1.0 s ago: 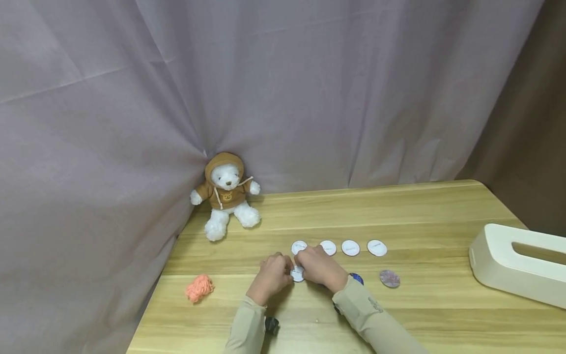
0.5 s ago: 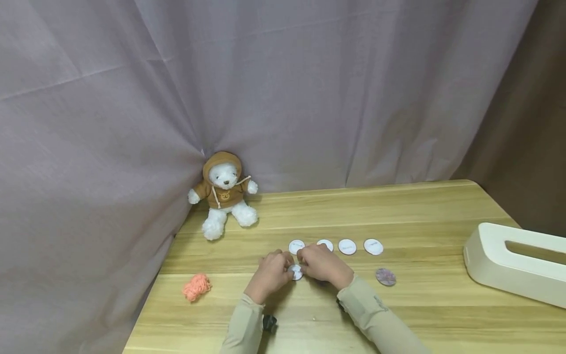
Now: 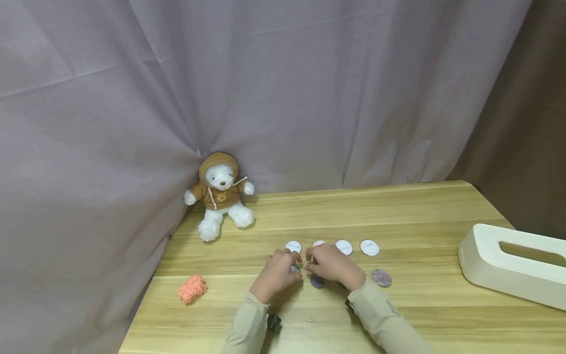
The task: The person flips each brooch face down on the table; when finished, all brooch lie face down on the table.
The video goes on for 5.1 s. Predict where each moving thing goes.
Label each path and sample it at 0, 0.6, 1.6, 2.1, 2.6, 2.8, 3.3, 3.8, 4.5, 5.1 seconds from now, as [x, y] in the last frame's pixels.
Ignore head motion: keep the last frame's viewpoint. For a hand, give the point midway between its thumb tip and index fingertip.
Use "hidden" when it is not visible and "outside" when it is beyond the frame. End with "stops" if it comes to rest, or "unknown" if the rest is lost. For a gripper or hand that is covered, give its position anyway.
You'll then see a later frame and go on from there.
left hand: [309, 268] [317, 277] [318, 280] [324, 279] [323, 273] [321, 275] [318, 275] [318, 279] [327, 267] [339, 265]
right hand: [317, 264] [329, 277] [334, 280] [337, 278] [335, 273] [335, 274] [331, 276] [335, 277] [329, 266] [347, 263]

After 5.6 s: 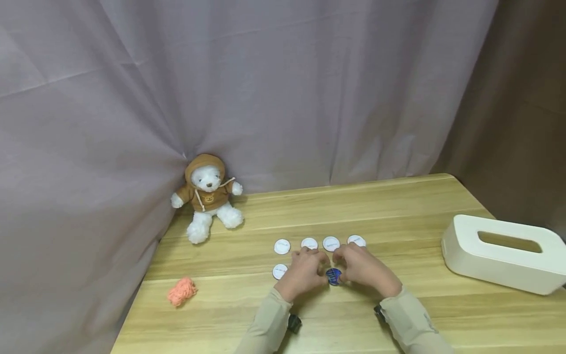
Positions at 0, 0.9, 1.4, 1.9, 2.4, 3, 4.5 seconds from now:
left hand: [336, 271] [334, 277] [337, 276] [336, 269] [335, 276] [337, 274] [338, 259]
right hand: [346, 272] [349, 276] [349, 273] [349, 269] [349, 272] [349, 273] [348, 255]

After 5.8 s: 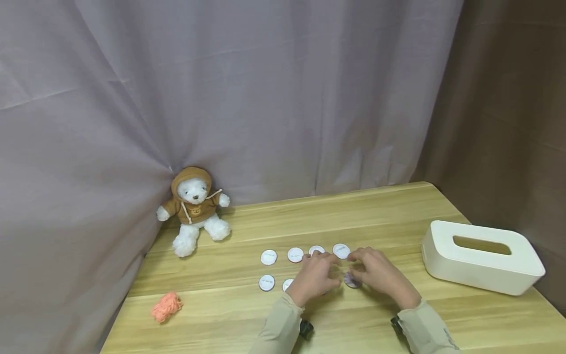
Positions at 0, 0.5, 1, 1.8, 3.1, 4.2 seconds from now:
left hand: [349, 271] [352, 279] [353, 282] [355, 274] [352, 274] [352, 281]
right hand: [357, 264] [365, 276] stops

